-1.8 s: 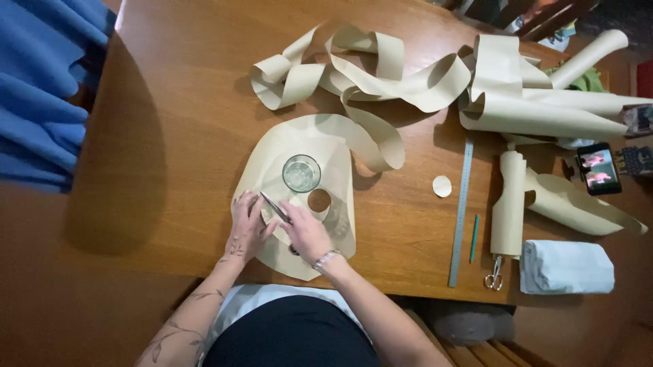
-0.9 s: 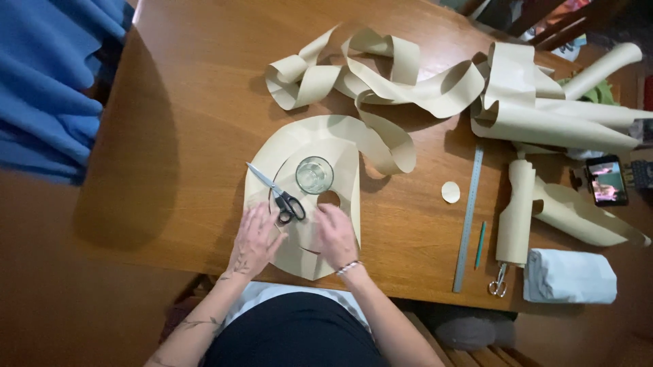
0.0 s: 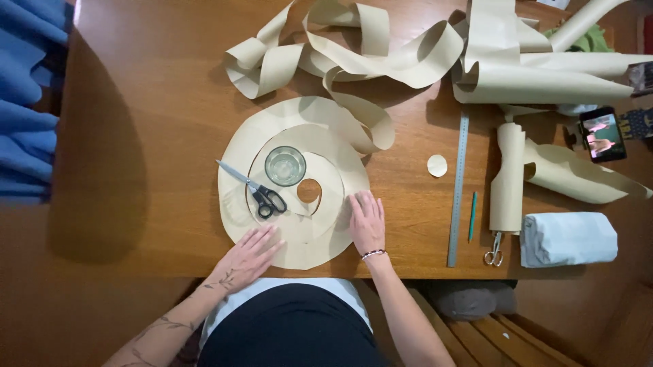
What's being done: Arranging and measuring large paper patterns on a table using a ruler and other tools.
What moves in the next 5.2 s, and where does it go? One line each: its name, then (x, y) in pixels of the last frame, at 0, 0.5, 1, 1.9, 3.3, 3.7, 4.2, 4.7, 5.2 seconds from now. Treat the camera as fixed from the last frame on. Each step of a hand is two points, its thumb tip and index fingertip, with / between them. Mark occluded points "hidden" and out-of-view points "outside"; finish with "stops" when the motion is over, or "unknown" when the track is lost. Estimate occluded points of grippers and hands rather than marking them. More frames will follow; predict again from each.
black-handled scissors: (260, 193) (260, 193) (260, 193) (260, 193) (265, 194) (198, 213) (182, 207) (254, 215) (259, 216)
long metal ruler: (458, 189) (458, 189) (453, 189) (349, 193) (314, 213) (306, 210) stops
left hand: (273, 262)/(286, 243) (272, 255)/(281, 236) (280, 238)/(287, 233) (298, 241)/(301, 232) (268, 216)/(264, 217) (216, 243)/(211, 244) (192, 236)/(188, 235) (253, 251)/(247, 251) (263, 249)/(255, 241)
right hand: (355, 212)/(349, 197) (371, 208)/(366, 195) (440, 218)/(457, 216) (418, 275)/(413, 281) (360, 250)/(365, 239) (356, 247)/(366, 239) (329, 229)/(327, 227) (332, 225)/(329, 223) (333, 224)/(330, 222)

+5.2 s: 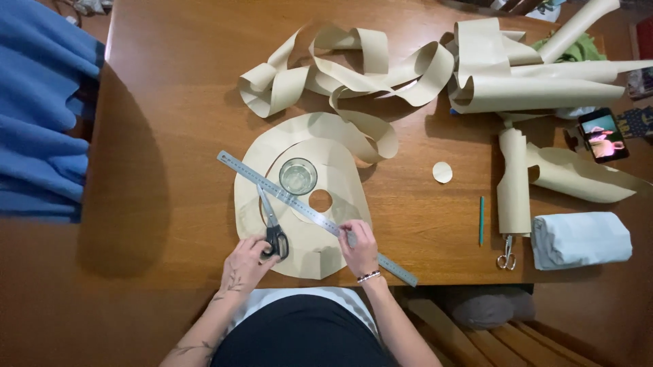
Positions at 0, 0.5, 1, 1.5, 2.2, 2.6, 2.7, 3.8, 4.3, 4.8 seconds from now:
long metal ruler: (315, 216) (322, 217) (335, 220) (331, 217) stops
spiral-cut beige paper pattern: (303, 204) (303, 204) (303, 204) (300, 207) (315, 200) (320, 199) (310, 201) stops
left hand: (277, 258)/(269, 251) (295, 200)/(294, 198) (395, 238)/(391, 238) (387, 249)/(388, 247) (412, 246)/(395, 201) (426, 234)/(425, 190) (410, 207)/(413, 168) (374, 145)/(383, 149) (374, 157)/(377, 162) (369, 109)/(373, 90)
right hand: (343, 232)/(341, 229) (396, 165)/(393, 146) (427, 141)/(406, 119) (405, 108)/(399, 111) (496, 140)/(488, 126) (519, 169)/(511, 155) (549, 166)/(546, 146) (530, 183)/(510, 162) (521, 135)/(525, 102) (415, 165)/(419, 153)

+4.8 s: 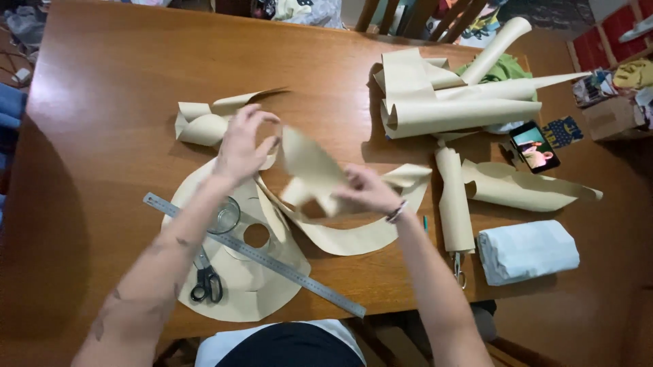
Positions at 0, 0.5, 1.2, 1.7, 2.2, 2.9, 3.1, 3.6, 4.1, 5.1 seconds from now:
spiral-cut beige paper pattern: (239, 239) (236, 237) (230, 242) (212, 255) (214, 252) (215, 247) (215, 246) (227, 244) (216, 252) (218, 251)
left hand: (277, 142)/(277, 124) (343, 271)/(354, 236) (329, 288)/(324, 312) (160, 297)/(172, 294) (111, 211)/(118, 203) (90, 201)/(93, 181) (108, 202)/(107, 181) (129, 203)/(118, 191) (241, 211)/(253, 194) (159, 253)/(99, 237)
right hand: (328, 194)/(332, 181) (376, 126)/(381, 105) (392, 108)/(391, 100) (380, 111)/(380, 103) (375, 169)/(377, 156) (369, 210)/(370, 195) (361, 222)/(363, 207) (311, 230)/(318, 213) (292, 222)/(289, 213) (286, 238)/(291, 226)

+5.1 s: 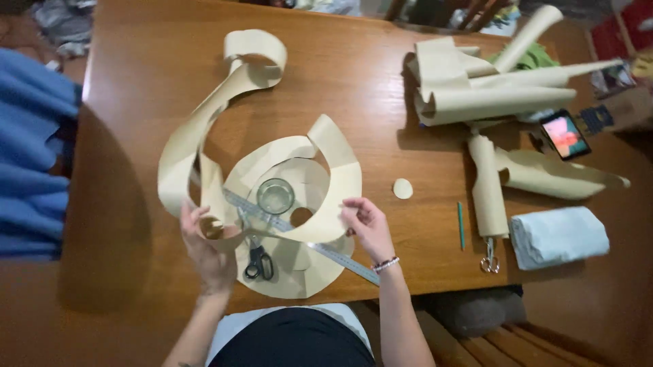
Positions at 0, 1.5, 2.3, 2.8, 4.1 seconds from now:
spiral-cut beige paper pattern: (286, 220) (273, 227) (267, 231) (275, 225) (284, 221)
left hand: (234, 221)/(184, 205) (182, 195)/(172, 187) (69, 220)/(114, 222) (173, 259)/(186, 277) (206, 287)/(203, 274)
right hand: (343, 211)/(345, 201) (212, 293)/(187, 249) (185, 339)/(183, 308) (241, 296)/(239, 290) (329, 234)/(343, 210)

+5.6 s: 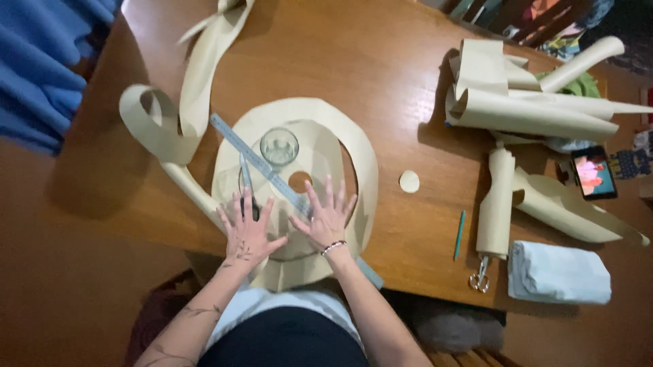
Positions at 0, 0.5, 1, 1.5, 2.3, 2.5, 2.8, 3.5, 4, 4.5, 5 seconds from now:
black-handled scissors: (248, 196) (244, 171) (241, 142) (254, 88) (263, 105) stops
long metal ruler: (292, 197) (292, 196) (289, 164) (300, 120) (312, 120) stops
spiral-cut beige paper pattern: (288, 186) (286, 181) (283, 151) (294, 106) (303, 97) (303, 103) (299, 101) (300, 102) (296, 99) (298, 92) (295, 98)
clear drinking glass: (279, 147) (279, 149) (274, 115) (289, 65) (296, 60) stops
left hand: (288, 239)/(271, 199) (292, 223)/(275, 178) (285, 189)/(272, 146) (297, 138)/(283, 100) (270, 148)/(260, 139) (281, 168)/(275, 154) (244, 158)/(248, 161) (237, 158)/(247, 152) (231, 128)/(237, 124) (216, 82)/(213, 84) (199, 104)/(203, 112)
right hand: (290, 218)/(305, 183) (293, 212)/(306, 178) (289, 181)/(304, 148) (300, 136)/(315, 107) (339, 179)/(334, 171) (283, 162)/(287, 166) (276, 183)/(264, 171) (263, 142)/(250, 143) (243, 129)/(250, 90) (225, 138)/(239, 114) (194, 124)/(208, 70)

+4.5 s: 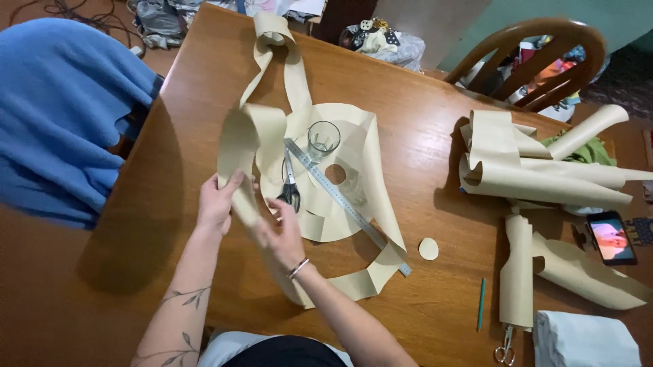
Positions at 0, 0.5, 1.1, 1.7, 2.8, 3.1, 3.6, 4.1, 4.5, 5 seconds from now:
spiral-cut beige paper pattern: (324, 177) (321, 180) (321, 181) (317, 182) (322, 170) (323, 173) (312, 171) (319, 167) stops
left hand: (248, 171)/(244, 170) (229, 183)/(231, 191) (212, 183)/(216, 193) (227, 196)/(200, 164) (262, 147)/(259, 135) (258, 151)/(256, 138) (316, 121)/(309, 100) (280, 99)/(292, 101) (251, 73)/(254, 72) (261, 78)/(265, 76)
right hand: (255, 224)/(267, 198) (226, 211)/(243, 163) (252, 208)/(255, 206) (272, 120)/(282, 111) (385, 63)/(379, 42) (392, 82)/(390, 74) (308, 103)/(305, 94) (371, 117)/(359, 99) (423, 111)/(419, 102) (343, 137)/(345, 112)

